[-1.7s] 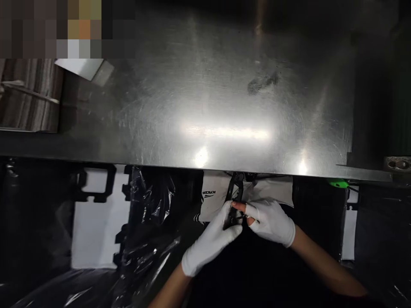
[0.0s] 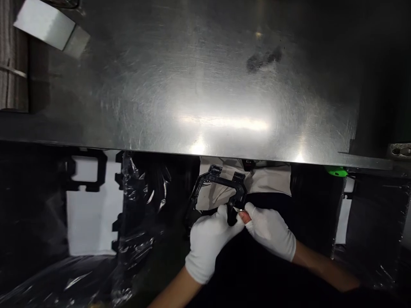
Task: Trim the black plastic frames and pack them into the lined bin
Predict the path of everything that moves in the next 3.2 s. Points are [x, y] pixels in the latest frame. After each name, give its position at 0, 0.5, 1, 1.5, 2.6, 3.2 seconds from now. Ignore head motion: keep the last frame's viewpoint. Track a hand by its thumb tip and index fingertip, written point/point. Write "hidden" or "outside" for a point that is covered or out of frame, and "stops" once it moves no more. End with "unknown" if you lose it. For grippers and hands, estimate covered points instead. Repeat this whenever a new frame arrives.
black plastic frame: [215, 201] [215, 195] [216, 204] [206, 210] [238, 114] [242, 111]
small metal trimming knife: [241, 211] [259, 197] [248, 212] [279, 187] [239, 137] [236, 139]
left hand: [237, 214]/[224, 222] [234, 214]/[226, 218] [229, 228]/[225, 222] [194, 258]/[205, 247] [239, 130]/[240, 135] [244, 127]/[242, 132]
right hand: [240, 215]/[246, 220] [256, 201]/[258, 209] [244, 211]/[233, 208] [272, 190]/[266, 192] [255, 141]/[250, 138] [256, 142]/[245, 141]

